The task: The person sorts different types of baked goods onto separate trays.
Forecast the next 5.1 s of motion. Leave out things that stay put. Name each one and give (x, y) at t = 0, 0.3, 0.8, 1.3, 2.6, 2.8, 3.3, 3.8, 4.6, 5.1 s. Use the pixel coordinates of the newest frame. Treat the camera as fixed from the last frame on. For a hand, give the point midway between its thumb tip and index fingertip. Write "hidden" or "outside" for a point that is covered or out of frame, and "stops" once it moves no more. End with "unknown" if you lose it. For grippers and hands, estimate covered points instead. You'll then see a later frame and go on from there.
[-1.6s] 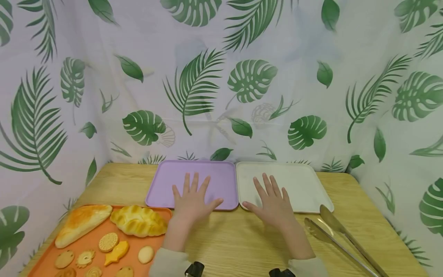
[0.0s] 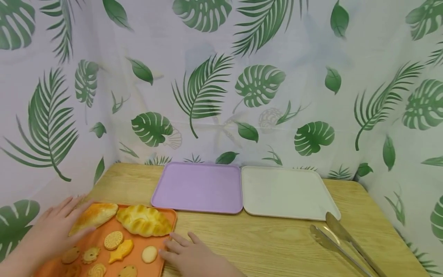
orange tray: (109, 247) (110, 247) (124, 248) (144, 248) (213, 250) (222, 250) (244, 252) (249, 253) stops
left hand: (114, 207) (105, 214) (102, 224) (114, 232) (171, 242) (179, 243) (198, 243) (203, 244) stops
right hand: (173, 257) (175, 261) (188, 260) (209, 262) (277, 264) (285, 264) (305, 267) (309, 261) (347, 234) (355, 254)

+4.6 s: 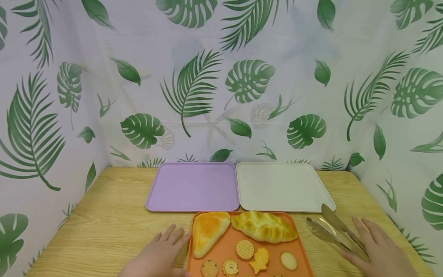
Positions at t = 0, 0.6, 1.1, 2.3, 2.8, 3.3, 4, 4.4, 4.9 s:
metal tongs: (347, 242) (348, 243) (353, 236) (327, 229) (320, 230) (316, 229) (321, 229) (328, 222) (314, 197)
ridged croissant bread: (264, 227) (264, 227) (264, 227) (264, 227) (264, 227) (263, 225) (266, 224) (269, 215) (257, 194)
right hand: (341, 225) (350, 243) (358, 237) (328, 225) (320, 225) (316, 225) (321, 223) (329, 217) (316, 195)

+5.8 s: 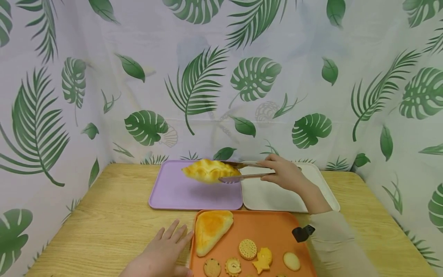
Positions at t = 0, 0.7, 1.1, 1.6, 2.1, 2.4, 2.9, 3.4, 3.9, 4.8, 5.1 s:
metal tongs: (257, 170) (243, 166) (241, 167) (246, 165) (261, 174) (271, 187) (273, 210) (265, 212) (259, 211) (263, 212) (267, 206)
triangular bread: (212, 229) (212, 229) (212, 229) (212, 229) (212, 229) (212, 229) (212, 229) (212, 229) (212, 229) (216, 230) (219, 222)
right hand: (263, 170) (251, 165) (250, 166) (252, 164) (265, 172) (274, 184) (276, 203) (267, 206) (262, 205) (267, 206) (272, 201)

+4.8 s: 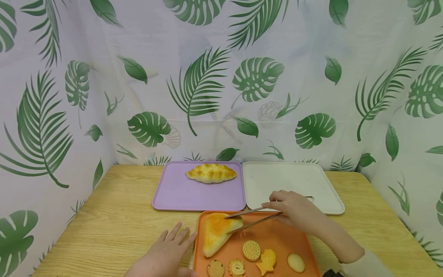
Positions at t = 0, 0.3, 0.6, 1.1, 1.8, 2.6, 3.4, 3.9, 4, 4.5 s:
metal tongs: (266, 213) (270, 208) (272, 196) (251, 176) (217, 175) (212, 177) (243, 172) (284, 189) (291, 195) (321, 224)
triangular bread: (219, 231) (222, 223) (221, 209) (200, 188) (176, 189) stops
right hand: (270, 207) (275, 202) (275, 192) (256, 175) (227, 173) (222, 175) (249, 171) (286, 187) (292, 193) (323, 219)

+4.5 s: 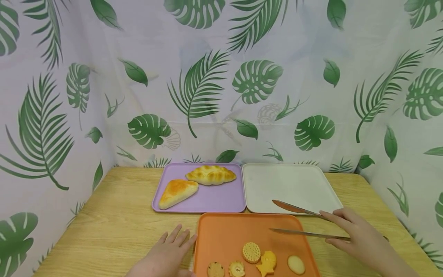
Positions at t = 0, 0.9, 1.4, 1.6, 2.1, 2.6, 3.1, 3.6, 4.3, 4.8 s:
metal tongs: (320, 225) (342, 264) (340, 264) (338, 261) (337, 249) (343, 226) (349, 204) (345, 199) (338, 189) (333, 181)
pale oval cookie: (296, 265) (296, 265) (295, 263) (294, 259) (295, 248) (299, 224) (306, 201) (306, 195) (309, 183) (308, 175)
right hand: (322, 221) (342, 254) (337, 253) (337, 253) (337, 243) (344, 222) (349, 202) (343, 196) (336, 188) (334, 179)

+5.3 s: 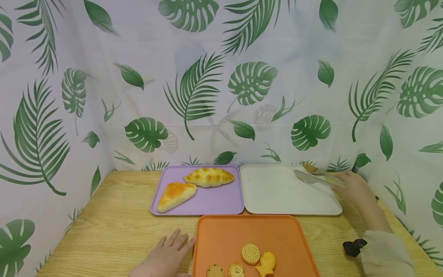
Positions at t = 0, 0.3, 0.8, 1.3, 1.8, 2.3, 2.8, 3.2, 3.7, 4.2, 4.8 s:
metal tongs: (330, 180) (332, 183) (340, 192) (336, 213) (326, 235) (312, 253) (310, 257) (312, 255) (319, 250) (328, 237) (343, 213)
fish-shaped cookie: (267, 264) (267, 264) (267, 264) (267, 264) (267, 264) (267, 264) (267, 264) (267, 263) (274, 256) (281, 238) (297, 209)
right hand: (330, 178) (332, 182) (339, 191) (337, 212) (325, 229) (312, 244) (307, 247) (309, 247) (315, 244) (326, 231) (342, 210)

